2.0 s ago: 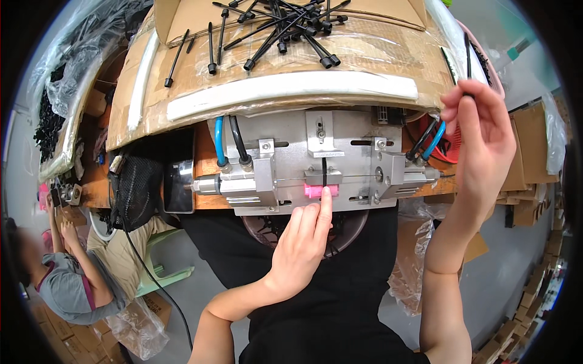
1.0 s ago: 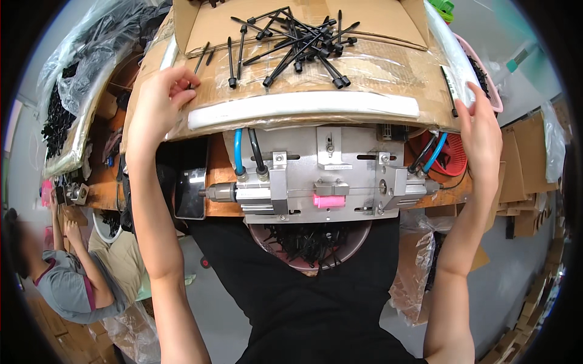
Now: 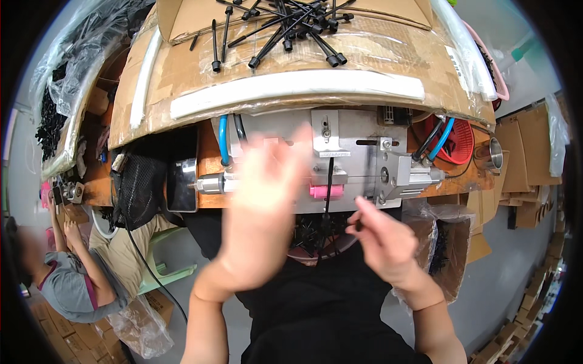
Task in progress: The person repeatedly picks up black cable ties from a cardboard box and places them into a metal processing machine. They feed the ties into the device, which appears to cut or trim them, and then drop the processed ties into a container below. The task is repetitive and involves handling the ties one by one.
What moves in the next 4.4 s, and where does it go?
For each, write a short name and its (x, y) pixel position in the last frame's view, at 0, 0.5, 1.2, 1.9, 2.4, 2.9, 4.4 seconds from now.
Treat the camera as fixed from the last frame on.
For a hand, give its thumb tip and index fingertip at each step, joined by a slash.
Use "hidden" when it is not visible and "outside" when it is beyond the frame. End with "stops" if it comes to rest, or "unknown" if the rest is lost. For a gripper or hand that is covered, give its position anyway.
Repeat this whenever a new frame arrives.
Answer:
black cable tie: (361, 209) (330, 186) hidden hidden hidden hidden hidden
black cable tie: (215, 46) (194, 65) hidden hidden hidden hidden hidden
black cable tie: (267, 47) (267, 47) (267, 47) (252, 94) (260, 85) (327, 176) hidden
black cable tie: hidden hidden hidden (367, 0) outside (460, 84) hidden
black cable tie: hidden hidden hidden (234, 24) (234, 24) (234, 24) (235, 79)
left hand: (293, 177)/(305, 134) (221, 101)/(198, 48) (317, 181)/(329, 134) (246, 94)/(247, 81) (281, 104)/(255, 84) (314, 232)/(325, 193) (241, 93)/(244, 77)
right hand: (355, 226)/(357, 196) (327, 227)/(329, 191) (378, 179)/(392, 140) (390, 2)/outside outside (496, 120)/(476, 102) (351, 14)/outside

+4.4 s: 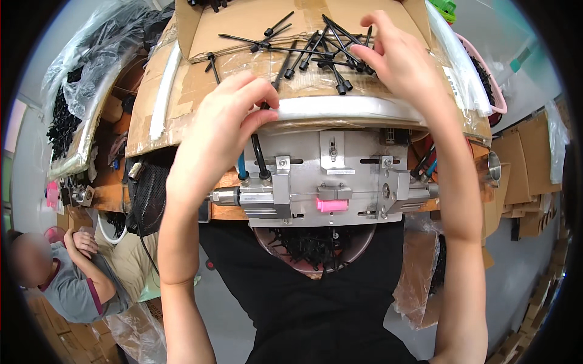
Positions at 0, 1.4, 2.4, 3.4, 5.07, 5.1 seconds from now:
black cable tie: (363, 56) (336, 200) hidden hidden hidden hidden
black cable tie: hidden (323, 49) (323, 193) hidden hidden hidden
black cable tie: (284, 64) (284, 64) (284, 64) (284, 64) (263, 93) (263, 96)
left hand: (268, 116)/(271, 102) (334, 61)/(316, 53) (325, 244)/(327, 210) (266, 96)/(269, 90) (236, 135)/(246, 108) (238, 143)/(249, 111)
right hand: (362, 46)/(365, 26) (330, 236)/(334, 204) (431, 4)/outside (332, 239)/(335, 205) (361, 167)/(371, 130) (371, 130)/(384, 98)

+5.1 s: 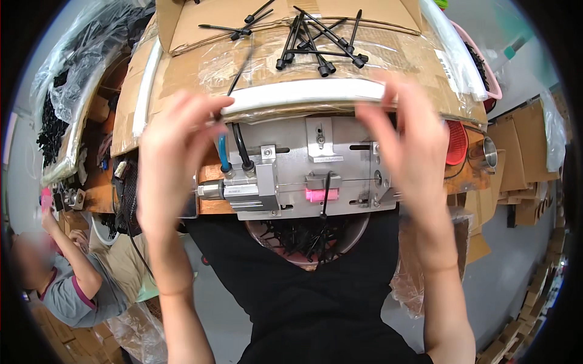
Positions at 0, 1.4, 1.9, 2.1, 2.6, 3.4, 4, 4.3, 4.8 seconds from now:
black cable tie: (225, 28) (248, 25) (327, 185) (327, 181) hidden hidden hidden hidden hidden
black cable tie: (328, 53) (328, 53) (361, 38) (435, 37) (330, 196) (325, 199) hidden hidden hidden
black cable tie: hidden hidden hidden (286, 38) (285, 38) (279, 136) (322, 182) hidden hidden
black cable tie: (355, 32) (355, 32) (355, 32) (355, 32) (355, 32) (372, 25) (440, 113) (338, 192) (332, 200)
black cable tie: hidden hidden hidden (298, 36) (298, 36) (298, 36) (298, 36) (279, 37) (288, 112)
left hand: (216, 134)/(225, 97) (230, 41)/(221, 36) (329, 232)/(329, 197) (331, 224)/(330, 191) (283, 63)/(285, 45) (293, 194)/(287, 151) (319, 230)/(322, 192) (285, 72)/(286, 50) (281, 187)/(298, 168)
right hand: (362, 113)/(375, 77) (327, 228)/(324, 198) (373, 44)/(365, 39) (450, 53)/(435, 31) (329, 230)/(332, 198) (377, 38)/(370, 25) (404, 171)/(421, 151) (329, 230)/(335, 198) (328, 244)/(324, 224)

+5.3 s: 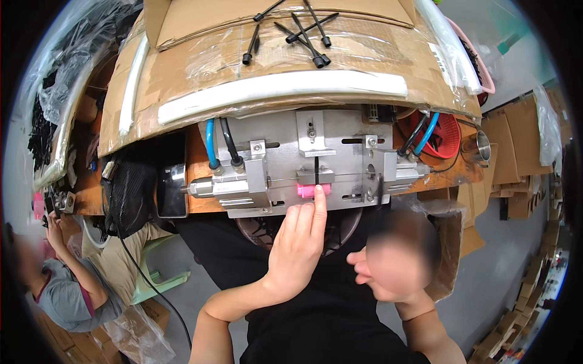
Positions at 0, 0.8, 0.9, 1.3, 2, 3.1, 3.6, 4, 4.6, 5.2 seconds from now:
black cable tie: (316, 24) (316, 24) (314, 22) outside (435, 15) (351, 180) (319, 184) (322, 189) hidden hidden
black cable tie: (307, 39) (302, 30) (306, 59) (296, 72) (290, 42) (318, 203) hidden hidden hidden hidden
black cable tie: (312, 26) (312, 26) (312, 26) (312, 26) (312, 26) (312, 26) (289, 33) (265, 59) (322, 173) (316, 175)
black cable tie: (302, 42) (302, 42) (302, 42) (302, 42) (302, 42) (302, 42) (302, 42) (297, 46) (460, 76) (384, 181)
left hand: (310, 227)/(318, 187) (315, 68)/(317, 50) (310, 78)/(307, 55) (302, 72)/(296, 60) (299, 77)/(295, 63) (308, 182)/(322, 137) (265, 59)/(273, 46) (249, 120)/(261, 96) (308, 227)/(320, 186) (309, 227)/(318, 188)
right hand: (347, 276)/(354, 262) (363, 36)/(353, 27) (335, 41)/(322, 35) (381, 16)/outside (439, 48)/(434, 30) (340, 223)/(348, 191) (316, 227)/(316, 192) (315, 52)/(305, 31) (455, 125)/(455, 106) (366, 215)/(382, 183)

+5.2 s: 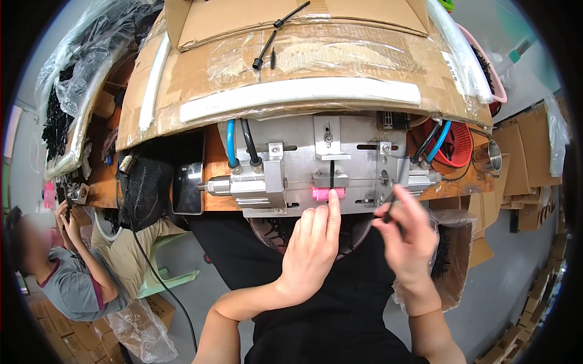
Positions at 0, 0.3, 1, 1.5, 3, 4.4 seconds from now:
black cable tie: (396, 187) (334, 191) hidden hidden hidden hidden
black cable tie: (265, 49) (265, 49) (265, 49) (241, 45) hidden hidden
black cable tie: (292, 14) (292, 14) (292, 14) (241, 32) hidden hidden
left hand: (322, 230)/(332, 191) (302, 238)/(294, 197) (306, 262)/(306, 247) (326, 251)/(329, 237) (272, 197)/(265, 189) (295, 249)/(297, 225)
right hand: (378, 220)/(394, 189) (329, 229)/(332, 195) (289, 58)/(282, 55) (253, 29)/(250, 26) outside outside

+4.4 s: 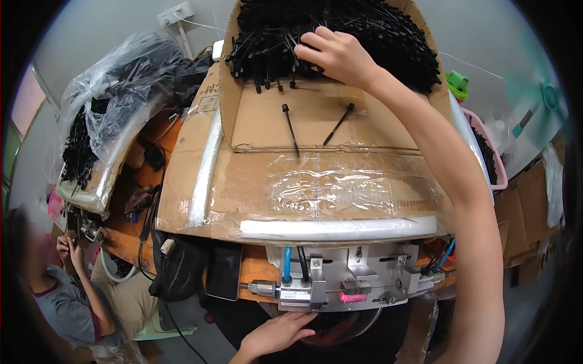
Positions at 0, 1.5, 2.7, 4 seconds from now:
bunch of black cable ties: (305, 47) (367, 159) (360, 172) (360, 172)
black cable tie: hidden (285, 128) (352, 281) hidden
black cable tie: hidden (387, 178) (461, 246) hidden
black cable tie: hidden hidden (389, 204) (473, 215)
left hand: (314, 332)/(317, 312) (269, 159)/(272, 147) (342, 319)/(356, 291) (344, 323)/(355, 300)
right hand: (312, 53)/(303, 53) (394, 197)/(389, 197) (424, 291)/(438, 282) (482, 207)/(471, 197)

